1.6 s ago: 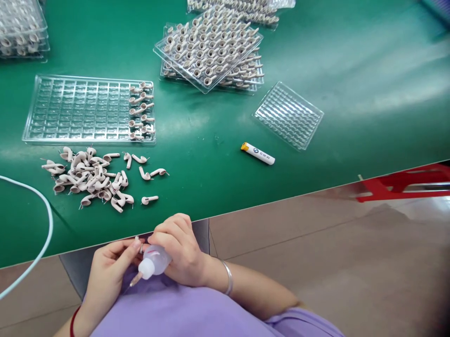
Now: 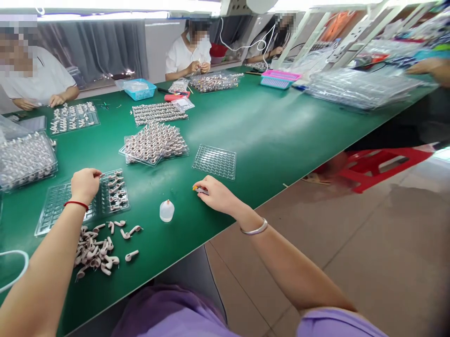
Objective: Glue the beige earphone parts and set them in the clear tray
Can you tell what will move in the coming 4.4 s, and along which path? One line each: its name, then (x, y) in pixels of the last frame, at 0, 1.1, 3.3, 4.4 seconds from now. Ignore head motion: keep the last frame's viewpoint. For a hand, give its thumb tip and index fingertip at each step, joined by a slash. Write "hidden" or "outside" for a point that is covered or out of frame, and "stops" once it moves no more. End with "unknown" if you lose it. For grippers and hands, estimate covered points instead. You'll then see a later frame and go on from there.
white lighter with yellow top: (201, 190) (183, 184) hidden (192, 209)
beige earphone shell: hidden hidden (114, 267) (139, 289)
left hand: (105, 174)/(102, 173) (112, 225)/(113, 223) (117, 278)/(119, 266) (140, 294)/(146, 304)
right hand: (199, 192)/(193, 190) (174, 190)/(171, 187) (173, 185)/(177, 198) (142, 289)/(139, 289)

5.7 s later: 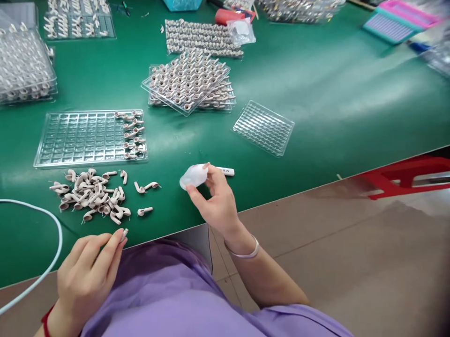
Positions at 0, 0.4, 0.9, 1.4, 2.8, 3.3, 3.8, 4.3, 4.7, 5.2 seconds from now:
translucent glue bottle: (194, 177) (171, 225) (163, 243) (163, 244) (152, 271) (155, 268) (155, 269) (170, 263) (191, 226) (189, 222)
beige earphone shell: (124, 234) (122, 233) (123, 233) (123, 234) (136, 255) (138, 252) (139, 251) (146, 256) (146, 254) (108, 117)
left hand: (118, 244)/(123, 231) (115, 242)/(119, 231) (117, 243)/(121, 231) (117, 243)/(121, 231) (142, 256)/(145, 262) (145, 253)/(146, 255) (144, 252)/(146, 252) (151, 260)/(149, 262) (152, 262)/(148, 258) (105, 119)/(111, 120)
right hand: (187, 187)/(196, 171) (174, 244)/(170, 211) (162, 257)/(159, 231) (161, 258)/(158, 233) (154, 254)/(153, 258) (155, 251)/(154, 254) (157, 250)/(155, 254) (159, 255)/(164, 246) (171, 234)/(179, 216) (171, 231)/(176, 213)

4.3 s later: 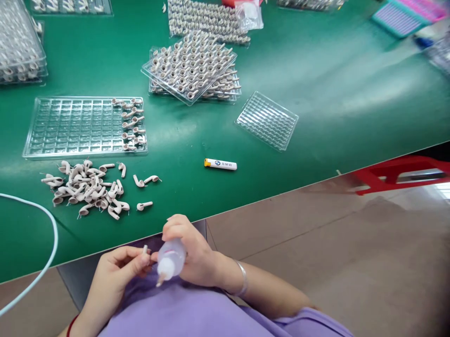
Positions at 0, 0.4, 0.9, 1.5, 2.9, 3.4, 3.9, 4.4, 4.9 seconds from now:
translucent glue bottle: (171, 259) (192, 221) (190, 216) (193, 214) (175, 223) (168, 236) (169, 241) (169, 240) (175, 244)
beige earphone shell: (145, 251) (145, 249) (103, 101) hidden (116, 110) stops
beige earphone shell: (152, 179) (152, 179) (152, 179) (152, 179) (144, 234) (122, 228) (124, 229) (124, 229) (125, 250)
left hand: (150, 256)/(148, 257) (152, 258)/(147, 254) (100, 104)/(106, 105) (118, 105)/(118, 107) (142, 242)/(149, 235) (114, 243)/(122, 228) (115, 244)/(123, 229) (115, 242)/(122, 231) (121, 258)/(125, 241)
right hand: (159, 251)/(164, 242) (172, 229)/(180, 211) (172, 226)/(177, 207) (174, 225)/(181, 203) (154, 248)/(162, 213) (161, 251)/(160, 223) (162, 253)/(160, 224) (163, 253)/(158, 227) (166, 252)/(163, 219)

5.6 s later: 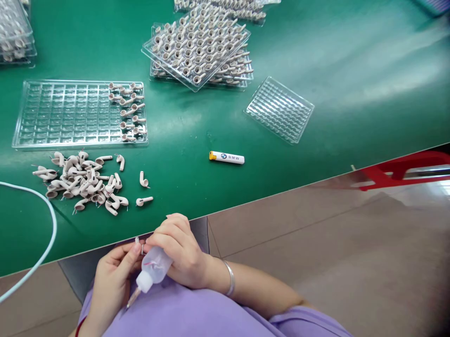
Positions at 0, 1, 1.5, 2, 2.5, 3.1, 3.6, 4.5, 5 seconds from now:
translucent glue bottle: (154, 267) (172, 245) (151, 209) (178, 186) (164, 211) (165, 237) (164, 237) (159, 264) (148, 268)
beige earphone shell: (137, 243) (139, 256) (102, 95) (107, 102) (112, 109) stops
beige earphone shell: (143, 200) (143, 200) (143, 200) (151, 193) (132, 228) (117, 226) (117, 226) (128, 249) (133, 244)
left hand: (141, 246)/(143, 245) (145, 264)/(144, 258) (99, 96)/(102, 98) (122, 111)/(123, 112) (129, 233)/(136, 225) (111, 235)/(113, 225) (111, 237)/(113, 226) (131, 257)/(134, 249) (137, 248)/(142, 248)
right hand: (151, 248)/(148, 247) (157, 236)/(158, 233) (142, 205)/(146, 202) (159, 201)/(164, 186) (149, 234)/(155, 202) (159, 250)/(160, 226) (158, 251)/(157, 226) (152, 253)/(146, 240) (150, 246)/(143, 249)

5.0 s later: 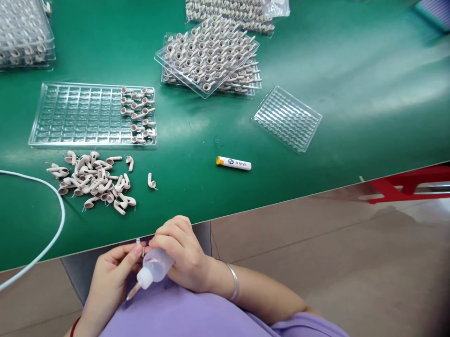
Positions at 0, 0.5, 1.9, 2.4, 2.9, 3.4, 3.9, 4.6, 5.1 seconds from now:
translucent glue bottle: (155, 267) (155, 266) (166, 182) (187, 188) (167, 222) (166, 244) (163, 244) (170, 248) (153, 266)
beige earphone shell: (139, 243) hidden (114, 113) (124, 122) stops
beige earphone shell: (151, 182) (151, 182) hidden (161, 182) (119, 233) (117, 229) (118, 229) (129, 251) (138, 244)
right hand: (156, 246)/(150, 248) (157, 246)/(150, 248) (154, 188)/(161, 180) (157, 199)/(169, 183) (161, 246)/(158, 208) (162, 257)/(157, 231) (160, 257)/(154, 232) (162, 259)/(158, 227) (157, 247)/(149, 250)

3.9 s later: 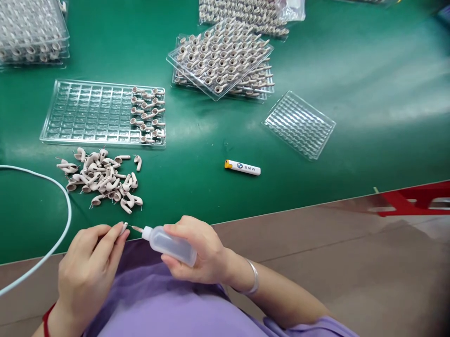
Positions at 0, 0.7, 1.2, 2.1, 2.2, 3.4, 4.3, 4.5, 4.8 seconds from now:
translucent glue bottle: (170, 244) (177, 248) (158, 266) (172, 262) (184, 253) (200, 231) (192, 222) (178, 230) (172, 244)
beige earphone shell: (124, 227) (135, 249) (143, 243) (143, 250) (142, 253) (134, 127) stops
beige earphone shell: (138, 162) (138, 162) (138, 162) (138, 162) (138, 162) hidden (128, 170) (132, 220) (122, 229)
left hand: (120, 236)/(122, 223) (135, 255)/(137, 246) (146, 247)/(149, 249) (149, 257)/(146, 254) (147, 261)/(144, 257) (128, 127)/(134, 130) (128, 181)/(129, 175) (120, 231)/(129, 217) (118, 240)/(122, 226)
right hand: (166, 257)/(162, 231) (168, 259)/(166, 227) (163, 248)/(155, 250) (162, 250)/(163, 246) (165, 250)/(171, 243) (177, 236)/(190, 226) (176, 235)/(186, 209) (168, 248)/(175, 214) (164, 259)/(165, 233)

